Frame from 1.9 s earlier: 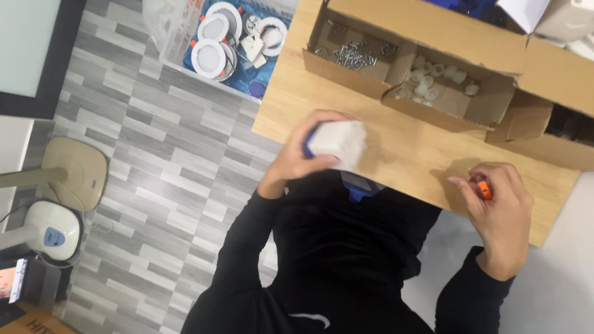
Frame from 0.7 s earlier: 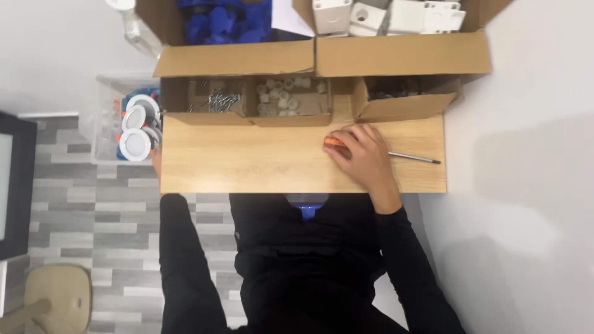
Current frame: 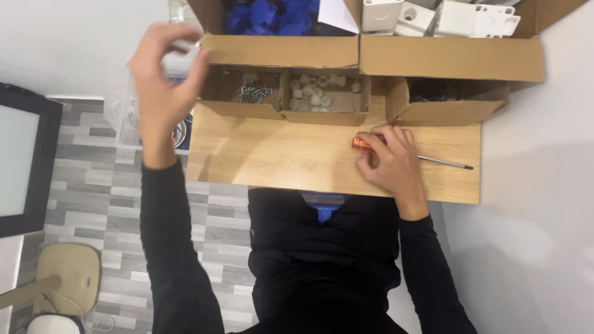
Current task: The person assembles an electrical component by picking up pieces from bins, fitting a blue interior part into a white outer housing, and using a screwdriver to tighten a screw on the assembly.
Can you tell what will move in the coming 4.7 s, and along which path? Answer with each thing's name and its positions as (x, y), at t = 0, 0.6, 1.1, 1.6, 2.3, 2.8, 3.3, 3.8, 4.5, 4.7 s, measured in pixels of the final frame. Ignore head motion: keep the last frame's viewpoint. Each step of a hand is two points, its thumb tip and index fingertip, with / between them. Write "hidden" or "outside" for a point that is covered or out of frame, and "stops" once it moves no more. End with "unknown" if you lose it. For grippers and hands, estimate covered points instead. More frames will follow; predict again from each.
blue socket insert with black back: hidden hidden hidden (283, 29) (336, 175) (331, 180) (332, 174) stops
black square gasket: hidden hidden hidden hidden (429, 118) (369, 171) (341, 184) (334, 175) stops
left hand: (204, 47)/(199, 37) (283, 29)/(265, 21) (273, 28)/(273, 19) (277, 45)/(283, 5) (337, 182)/(330, 189) (338, 194)/(328, 194) (329, 193)/(331, 191) (324, 180)/(328, 182) (327, 185)/(331, 183) (327, 185)/(330, 183)
right hand: (367, 154)/(361, 136) (385, 136)/(385, 130) (424, 80)/(427, 83) (444, 79)/(443, 72) (448, 122)/(450, 119) (381, 164)/(381, 152) (348, 171)/(351, 161) (346, 182)/(346, 175) (344, 183)/(343, 179) (344, 183)/(343, 179)

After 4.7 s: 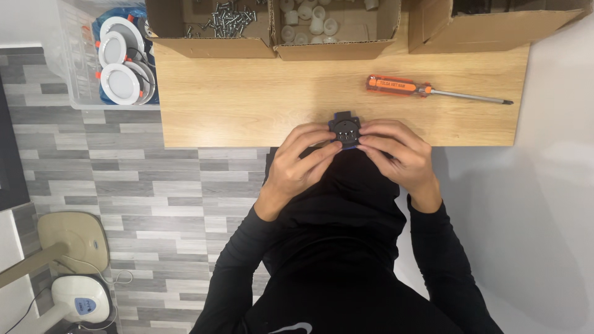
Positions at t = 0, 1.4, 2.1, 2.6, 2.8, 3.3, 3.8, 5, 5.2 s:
blue socket insert with black back: (345, 130) (348, 131) (342, 136) (334, 135) (330, 134) (316, 126) (300, 117) (343, 140) (343, 140)
black square gasket: (345, 131) (348, 132) (342, 135) (335, 136) (331, 134) (318, 128) (300, 119) hidden hidden
white socket housing: hidden hidden hidden hidden hidden outside (369, 127) (343, 151) (341, 150)
left hand: (339, 145)/(343, 144) (334, 145)/(341, 146) (352, 158)/(347, 114) (339, 153)/(336, 115) (338, 149)/(330, 113) (332, 143)/(318, 101) (318, 132)/(301, 83) (356, 166)/(360, 126) (357, 160)/(362, 128)

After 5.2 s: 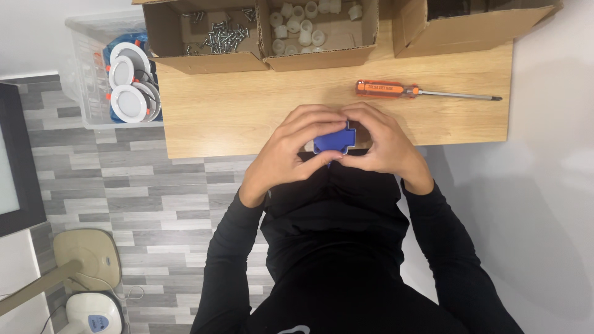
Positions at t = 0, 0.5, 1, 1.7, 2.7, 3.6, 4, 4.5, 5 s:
blue socket insert with black back: (334, 139) (333, 140) (331, 139) (329, 138) (336, 153) (330, 137) (331, 143) (337, 156) (346, 166)
white socket housing: (332, 148) (330, 147) (330, 146) (329, 145) (329, 164) (324, 141) (322, 144) (336, 141) (351, 146)
small white threaded plug: hidden hidden hidden hidden (386, 133) (365, 139) (360, 142) (363, 142) hidden
left hand: (347, 157)/(349, 125) (345, 156)/(345, 132) (343, 96)/(335, 52) (371, 33)/(321, 37) (362, 172)/(382, 142) (332, 157)/(336, 116) (336, 161)/(338, 123) (338, 160)/(346, 136) (348, 168)/(351, 148)
right hand: (333, 154)/(335, 117) (335, 153)/(338, 121) (328, 157)/(332, 121) (324, 157)/(330, 120) (385, 138)/(396, 125) (364, 146)/(370, 130) (358, 148)/(362, 134) (361, 147)/(364, 135) (381, 155)/(371, 138)

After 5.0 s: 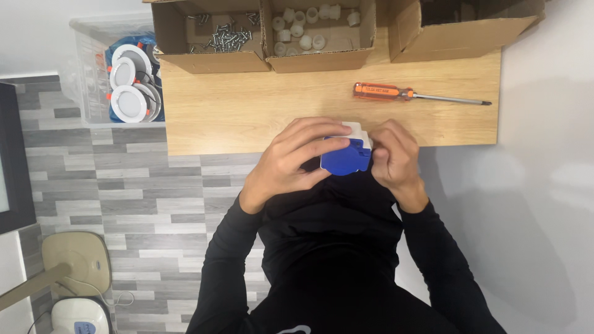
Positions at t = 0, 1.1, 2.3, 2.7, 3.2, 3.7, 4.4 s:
orange-handled screwdriver: hidden (419, 98) (255, 12) (248, 16) (251, 9) (374, 49) (424, 100)
blue socket insert with black back: (345, 157) (342, 137) (342, 128) (342, 123) (343, 117) stops
white socket housing: (350, 138) (334, 139) (335, 131) (335, 127) (334, 122) (340, 122) (340, 122)
small metal screw: hidden hidden hidden hidden hidden (221, 55) (263, 108)
left hand: (346, 162)/(350, 141) (346, 151)/(343, 117) (340, 144)/(345, 116) (341, 140)/(344, 110) (341, 135)/(344, 105) (249, 96)/(241, 73) (274, 105)/(273, 94)
right hand: (378, 152)/(369, 137) (379, 106)/(384, 80) (282, 23)/outside (271, 30)/(274, 9) (283, 25)/outside (437, 55)/(513, 5) (515, 121)/(552, 73)

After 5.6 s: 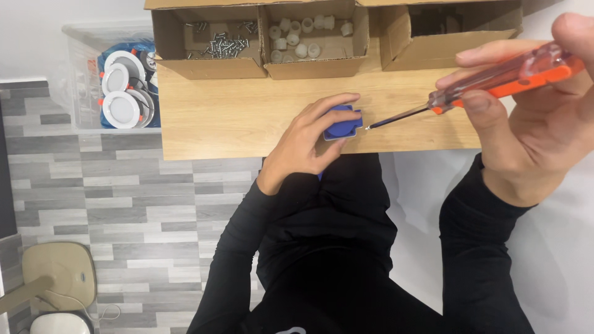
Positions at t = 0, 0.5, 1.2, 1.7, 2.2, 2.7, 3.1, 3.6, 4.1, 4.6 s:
orange-handled screwdriver: (441, 102) (430, 102) (403, 99) (405, 98) (405, 113) (404, 106) (403, 113) (399, 104) stops
left hand: (346, 136)/(359, 118) (350, 137)/(355, 129) (348, 143)/(355, 125) (345, 151)/(358, 123) (342, 149)/(358, 121) (344, 151)/(359, 121) (337, 145)/(357, 123) stops
right hand: (472, 85)/(561, 25) (462, 86)/(543, 23) (419, 91)/(477, 27) (372, 89)/(428, 22) (427, 116)/(419, 70) (379, 90)/(417, 49) (431, 115)/(394, 97) (368, 101)/(404, 63) (409, 123)/(410, 81) (361, 119)/(409, 65)

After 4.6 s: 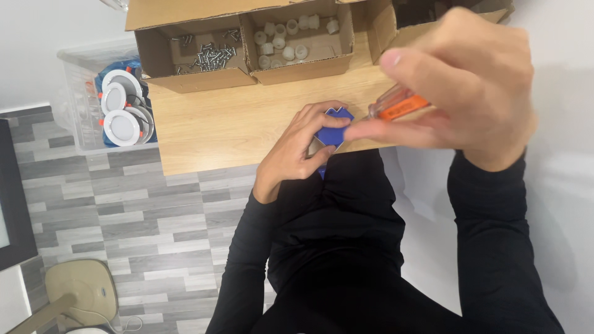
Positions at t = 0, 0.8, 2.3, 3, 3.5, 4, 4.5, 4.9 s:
orange-handled screwdriver: (382, 109) (383, 111) (382, 113) (379, 119) (375, 133) (375, 123) (380, 114) (403, 66)
left hand: (332, 148)/(346, 125) (331, 149)/(344, 126) (332, 147)/(349, 124) (334, 147)/(349, 123) (333, 148)/(348, 124) (336, 150)/(349, 125) (344, 154)/(347, 124) (345, 147)/(344, 115)
right hand: (345, 122)/(386, 64) (331, 129)/(384, 79) (388, 123)/(394, 80) (391, 121)/(372, 73) (380, 122)/(364, 81) (370, 126)/(375, 62) (369, 110)/(394, 48) (447, 49)/outside

